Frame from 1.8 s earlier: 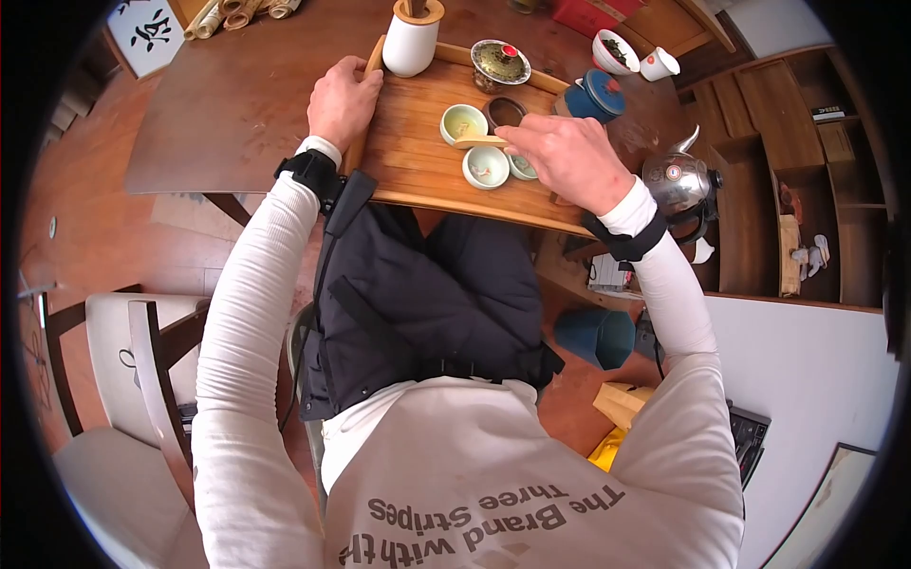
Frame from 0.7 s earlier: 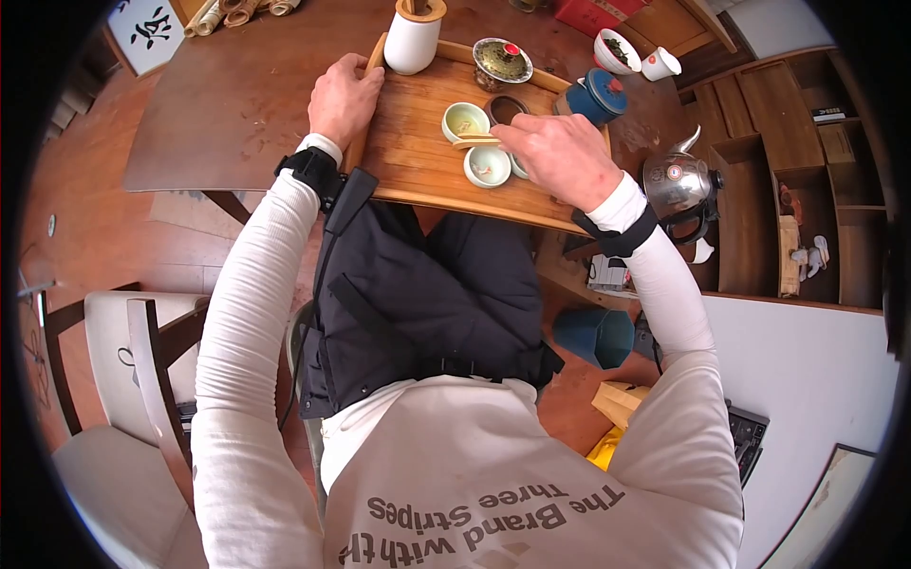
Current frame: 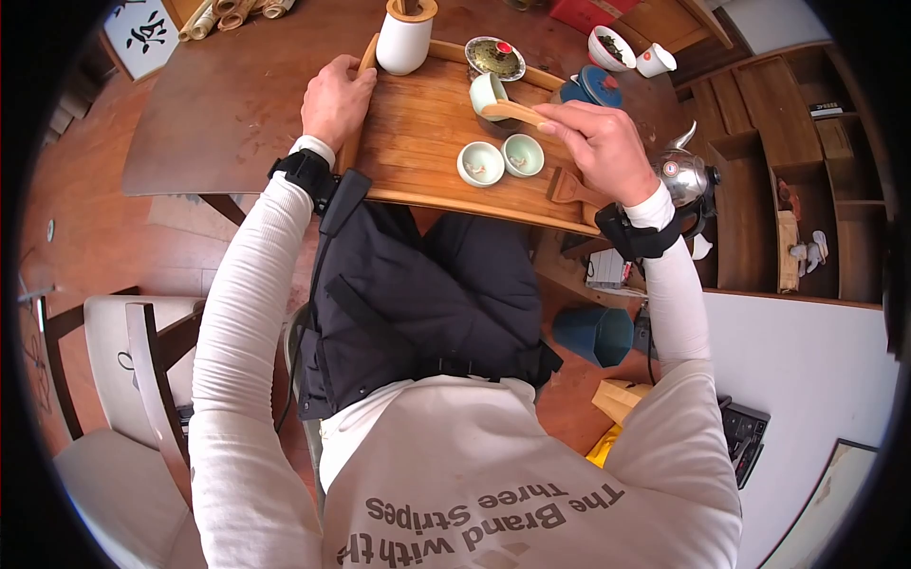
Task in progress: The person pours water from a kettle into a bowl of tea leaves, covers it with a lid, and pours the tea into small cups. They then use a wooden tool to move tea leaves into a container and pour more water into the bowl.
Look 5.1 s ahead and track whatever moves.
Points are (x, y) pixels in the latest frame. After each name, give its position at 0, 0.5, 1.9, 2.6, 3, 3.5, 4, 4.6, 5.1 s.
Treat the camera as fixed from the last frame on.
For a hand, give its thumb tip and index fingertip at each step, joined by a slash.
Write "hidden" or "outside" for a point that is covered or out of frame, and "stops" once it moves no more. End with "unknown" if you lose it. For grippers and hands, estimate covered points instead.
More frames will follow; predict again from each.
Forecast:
wooden tea tongs: (524, 114) (565, 103) (534, 117) outside outside outside stops
pale green teacup: (490, 97) (532, 83) (446, 119) (446, 119) (446, 119) (446, 119) (446, 119) (446, 119) hidden
steel gooseneck kettle: (682, 181) (682, 181) (682, 181) (682, 181) (682, 181) (682, 181) (682, 181) (678, 186) (663, 191)
left hand: (371, 69)/(356, 65) (372, 70)/(355, 66) (374, 71)/(359, 69) (373, 70)/(358, 67) (373, 70)/(358, 68) (373, 70)/(357, 67) (373, 70)/(355, 70) (375, 67)/(351, 63) (499, 124)/(483, 81)
right hand: (549, 126)/(540, 111) (577, 125)/(565, 112) (563, 133)/(559, 119) outside outside outside (736, 184)/(742, 176) (705, 208)/(686, 212) (704, 221)/(682, 228)

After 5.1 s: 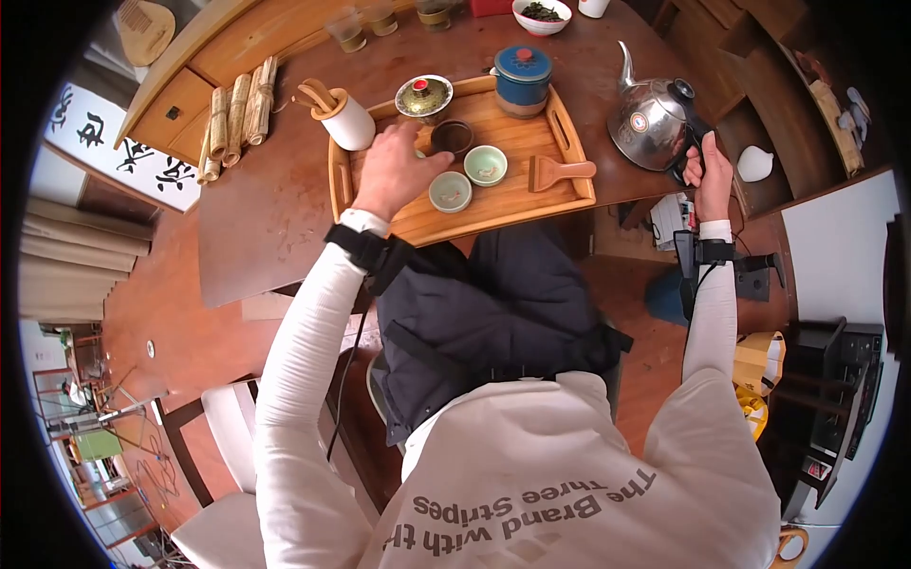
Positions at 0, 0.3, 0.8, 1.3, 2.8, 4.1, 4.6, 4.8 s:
dark brown clay cup: (451, 138) (453, 134) (448, 138) (443, 136) (668, 81) (544, 70) (451, 132) (449, 136)
steel kettle lid with black knob: (678, 94) (680, 95) (682, 95) (694, 89) (737, 115) (713, 93) (674, 97) (673, 95)
left hand: (444, 153)/(417, 123) (465, 152)/(439, 118) (456, 159)/(440, 115) (457, 156)/(437, 124) (675, 105)/(670, 64) (575, 94)/(536, 51) (462, 147)/(427, 127) (458, 150)/(428, 135)
right hand: (708, 134)/(691, 154) (717, 130)/(699, 154) (710, 113)/(713, 108) (698, 86)/(709, 81) (743, 120)/(744, 117) (715, 98)/(721, 95) (672, 89)/(681, 82) (670, 87)/(680, 80)

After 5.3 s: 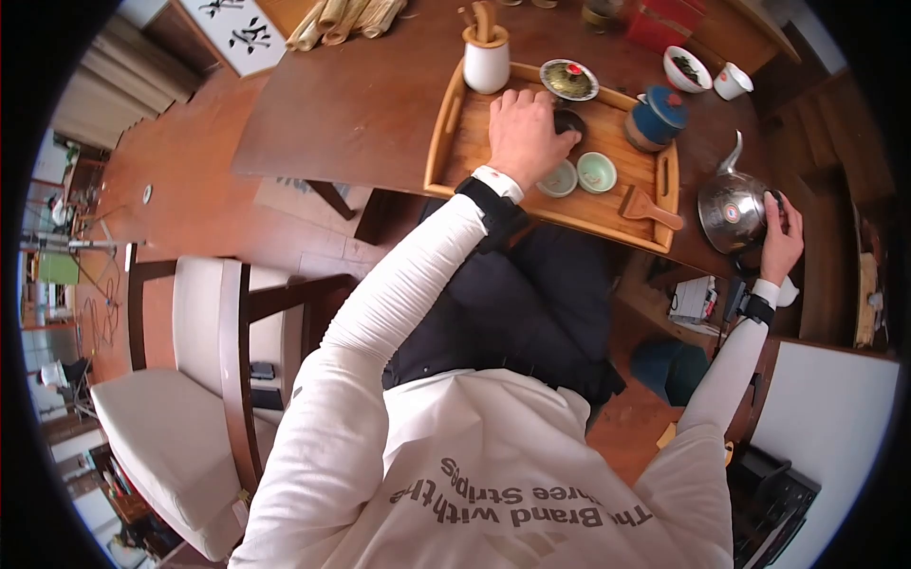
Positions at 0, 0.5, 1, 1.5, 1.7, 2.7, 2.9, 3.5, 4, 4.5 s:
left hand: (572, 136)/(549, 102) (433, 91)/(431, 91) (463, 101)/(456, 101) (472, 111)/(472, 106) (473, 110)/(472, 106) (479, 114)/(479, 109) (504, 127)/(502, 118) (492, 143)/(509, 130) (486, 136)/(490, 130) (487, 130)/(493, 126)
right hand: (769, 197)/(778, 192) (789, 209)/(784, 201) (794, 225)/(779, 218) (723, 179)/(704, 187) (709, 168)/(691, 185) (669, 168)/(669, 187) (664, 169)/(666, 190) (619, 197)/(622, 189) (663, 169)/(659, 194) (661, 165)/(658, 193)

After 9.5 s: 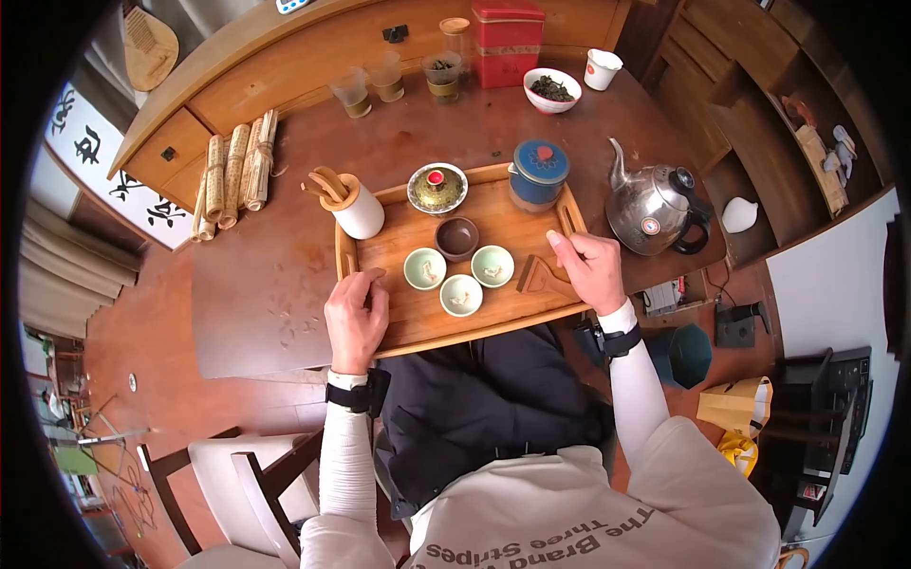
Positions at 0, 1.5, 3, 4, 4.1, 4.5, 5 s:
steel gooseneck kettle: (653, 209) (671, 201) (530, 170) (510, 171) (505, 174) (508, 169) (519, 161)
steel kettle lid with black knob: (678, 182) (703, 152) (466, 121) (444, 131) (438, 135) (442, 129) (452, 114)
patterned gaiwan lid with red knob: (437, 186) (444, 184) (378, 273) stops
left hand: (375, 286)/(379, 275) (443, 180)/(431, 171) (373, 278)/(362, 269) unknown
right hand: (553, 238)/(566, 258) (735, 207)/(728, 237) (506, 107)/(531, 97) (469, 108)/(501, 98) (464, 110)/(495, 101) (472, 106)/(501, 97) (506, 98)/(529, 93)

